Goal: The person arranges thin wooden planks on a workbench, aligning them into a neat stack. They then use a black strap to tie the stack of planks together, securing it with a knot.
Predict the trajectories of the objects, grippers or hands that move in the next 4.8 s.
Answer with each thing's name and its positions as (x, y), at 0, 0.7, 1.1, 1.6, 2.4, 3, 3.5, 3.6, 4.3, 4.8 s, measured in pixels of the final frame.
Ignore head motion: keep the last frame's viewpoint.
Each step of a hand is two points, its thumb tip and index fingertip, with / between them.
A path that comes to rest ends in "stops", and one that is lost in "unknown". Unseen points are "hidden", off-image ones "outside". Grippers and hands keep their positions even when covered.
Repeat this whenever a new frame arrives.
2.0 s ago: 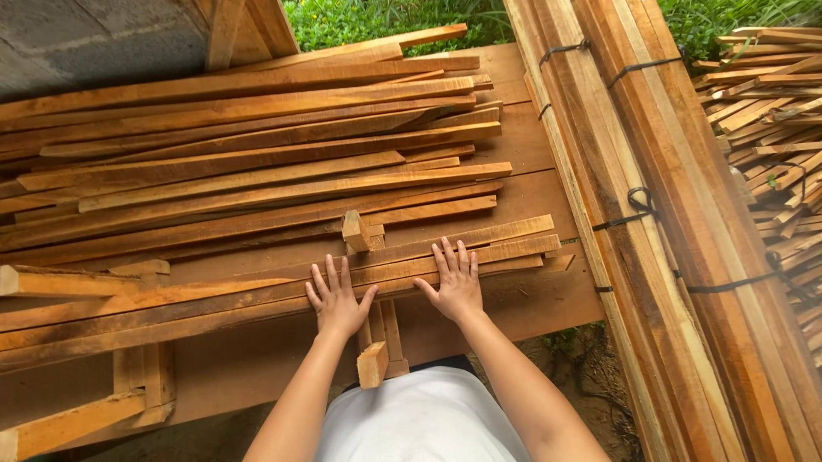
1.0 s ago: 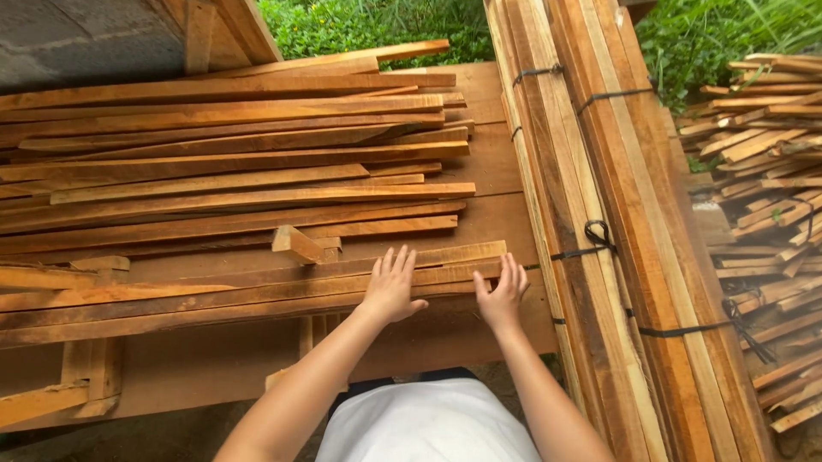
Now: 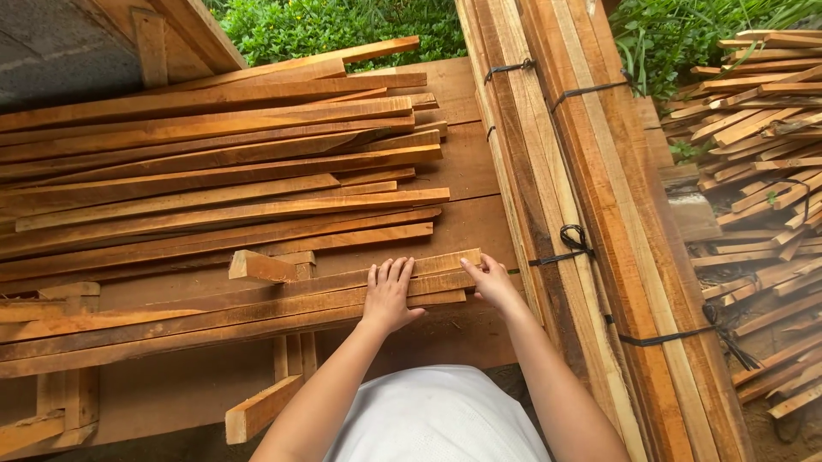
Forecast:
left hand: (420, 314)/(411, 261) (407, 314)/(389, 263) (385, 320)/(367, 269) (385, 318)/(366, 267) (381, 319)/(364, 268) (380, 318)/(358, 267) (367, 328)/(352, 273) (368, 328)/(357, 273) (373, 322)/(367, 296) (377, 324)/(375, 279)
right hand: (461, 263)/(480, 260) (439, 275)/(458, 265) (417, 281)/(436, 267) (485, 268)/(502, 276) (456, 253)/(481, 257) (499, 269)/(506, 285) (487, 284)/(485, 293) (481, 281)/(477, 291) (481, 270)/(492, 270) (475, 274)/(490, 271)

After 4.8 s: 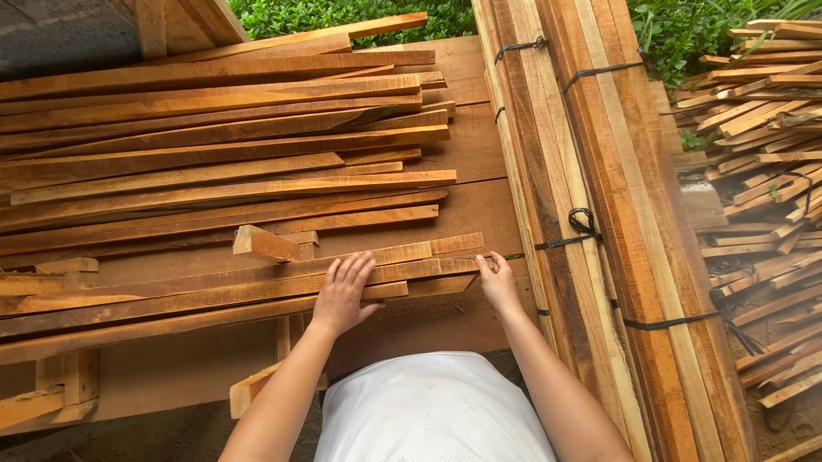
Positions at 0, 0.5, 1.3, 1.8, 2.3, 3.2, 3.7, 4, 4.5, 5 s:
stack of thin wooden planks: (244, 296) (253, 296) (252, 297) (255, 299) (256, 297) (245, 298) (240, 298) (244, 294) (260, 287) (260, 291)
left hand: (378, 306)/(376, 262) (382, 309)/(375, 250) (377, 311)/(374, 253) (370, 315)/(370, 256) (361, 317)/(358, 256) (357, 315)/(356, 255) (355, 316)/(354, 256) (357, 312)/(360, 255) (388, 306)/(388, 247) (386, 308)/(390, 252)
right hand: (477, 257)/(492, 255) (460, 239)/(484, 240) (466, 249)/(485, 252) (461, 253)/(480, 256) (475, 264)/(484, 268) (440, 282)/(448, 293) (430, 271)/(426, 275) (437, 268)/(432, 272) (463, 281)/(470, 307) (400, 252)/(403, 254)

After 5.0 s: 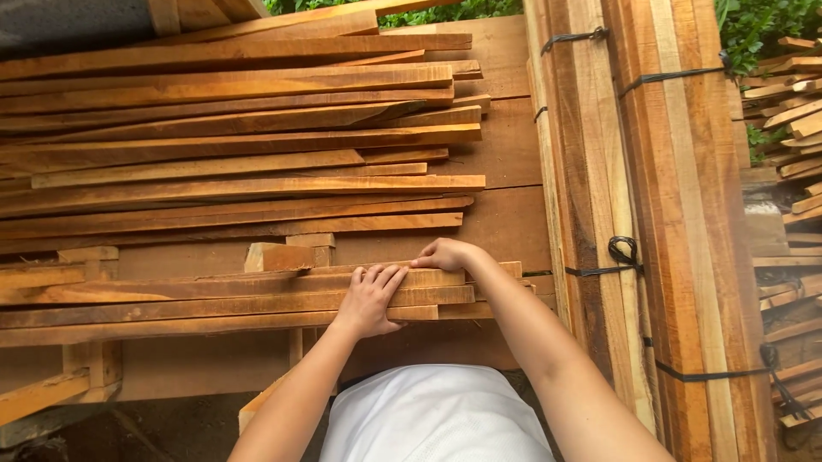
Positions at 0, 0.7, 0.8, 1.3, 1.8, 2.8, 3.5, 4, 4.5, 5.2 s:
stack of thin wooden planks: (267, 302) (262, 309) (266, 302) (265, 310) (261, 306) (200, 308) (160, 306) (184, 303) (198, 310) (190, 310)
left hand: (397, 326)/(405, 267) (398, 334)/(416, 277) (400, 333)/(419, 276) (403, 338)/(404, 274) (384, 327)/(375, 266) (276, 339)/(266, 281) (160, 307)/(161, 331) (188, 299)/(170, 325) (271, 336)/(260, 273) (234, 337)/(228, 280)
right hand: (415, 268)/(419, 267) (454, 245)/(455, 239) (446, 277)/(456, 246) (411, 333)/(416, 277) (403, 324)/(404, 299) (371, 320)/(369, 301) (258, 333)/(258, 300) (275, 338)/(263, 290) (318, 334)/(325, 277) (291, 336)/(297, 279)

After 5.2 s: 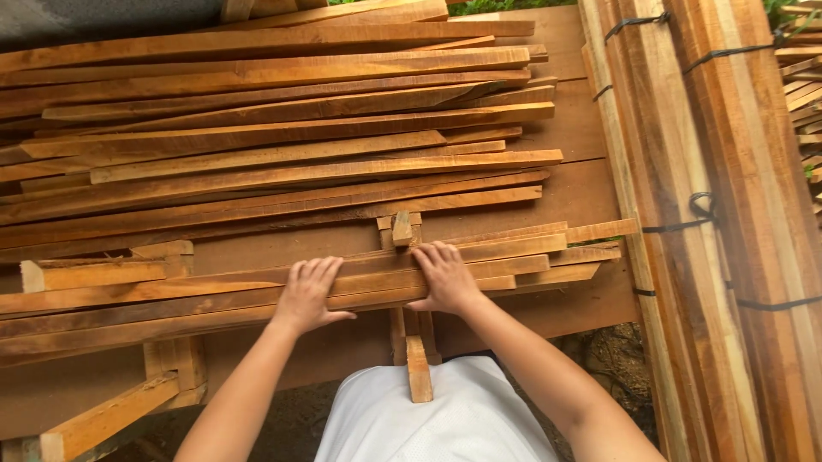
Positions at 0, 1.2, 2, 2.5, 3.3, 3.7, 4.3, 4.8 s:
stack of thin wooden planks: (308, 290) (312, 288) (370, 283) (380, 278) (387, 281) (390, 273) (387, 277) (399, 273)
left hand: (348, 317)/(342, 258) (316, 321)/(315, 255) (485, 282)/(483, 262) (523, 292)/(517, 227) (520, 289)/(526, 231) (550, 283)/(555, 239) (546, 282)/(559, 244) (553, 276)/(561, 240)
right hand: (414, 308)/(414, 251) (403, 311)/(395, 251) (562, 291)/(570, 273) (547, 284)/(547, 266) (549, 285)/(550, 272) (585, 282)/(587, 259) (594, 273)/(598, 256) (611, 242)/(606, 239)

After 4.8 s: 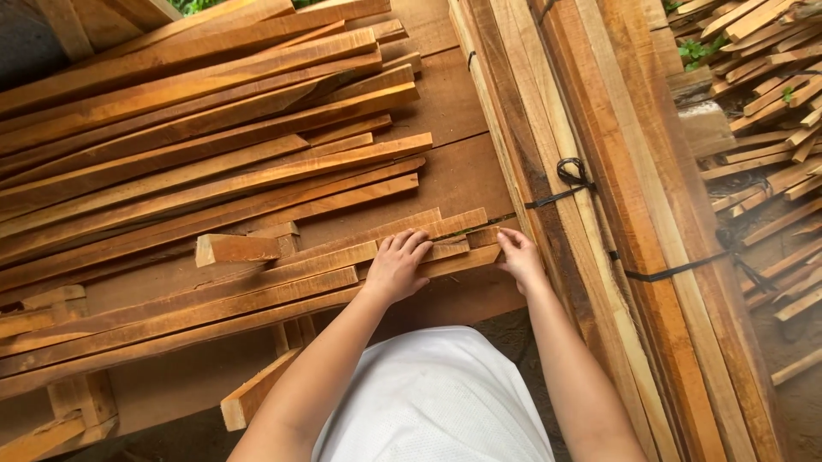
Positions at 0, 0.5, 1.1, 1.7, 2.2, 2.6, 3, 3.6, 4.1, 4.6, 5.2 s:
stack of thin wooden planks: (253, 300) (252, 297) (246, 300) (248, 300) (245, 298) (240, 299) (240, 298) (240, 298) (235, 292) (239, 288) (242, 291)
left hand: (424, 283)/(429, 243) (406, 293)/(394, 231) (401, 293)/(396, 230) (406, 301)/(399, 231) (401, 298)/(397, 228) (401, 297)/(395, 230) (401, 296)/(393, 229) (399, 296)/(393, 231) (398, 294)/(395, 230) (417, 281)/(410, 227) (410, 251)/(399, 237)
right hand: (502, 235)/(504, 231) (489, 243)/(498, 235) (487, 250)/(491, 247) (465, 273)/(467, 256) (479, 231)/(487, 238) (483, 237)/(479, 243) (485, 232)/(482, 237) (422, 208)/(425, 202) (397, 218)/(417, 225) (415, 214)/(434, 222) (417, 213)/(431, 220)

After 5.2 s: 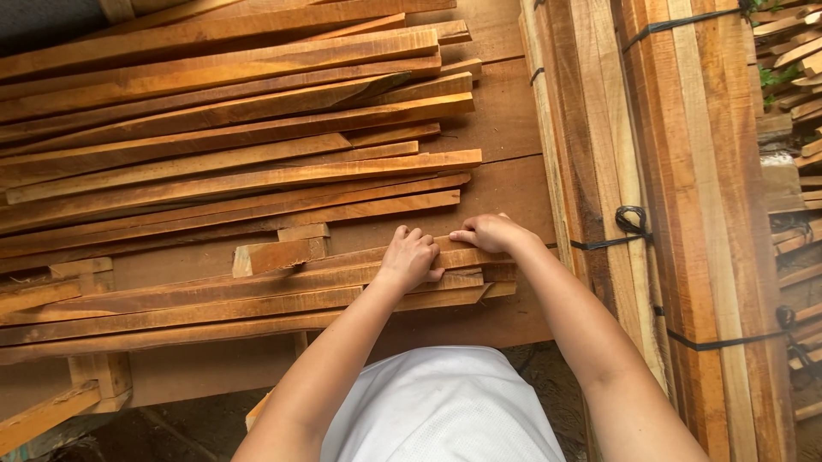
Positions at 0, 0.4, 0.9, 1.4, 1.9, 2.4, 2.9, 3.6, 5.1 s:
stack of thin wooden planks: (266, 299) (262, 296) (271, 294) (272, 302) (273, 307) (273, 301) (277, 301) (275, 299) (279, 315)
left hand: (439, 271)/(429, 255) (443, 266)/(436, 249) (433, 307)/(432, 243) (433, 315)/(433, 249) (433, 317)/(425, 254) (442, 264)/(430, 238) (440, 242)/(436, 247) (438, 244)/(435, 244) (474, 291)/(471, 271)
right hand: (454, 237)/(465, 243) (480, 233)/(486, 237) (519, 218)/(514, 214) (519, 220)/(509, 215) (519, 222)/(507, 224) (518, 241)/(513, 236) (526, 242)/(515, 235) (514, 239)/(514, 224) (542, 252)/(514, 245)

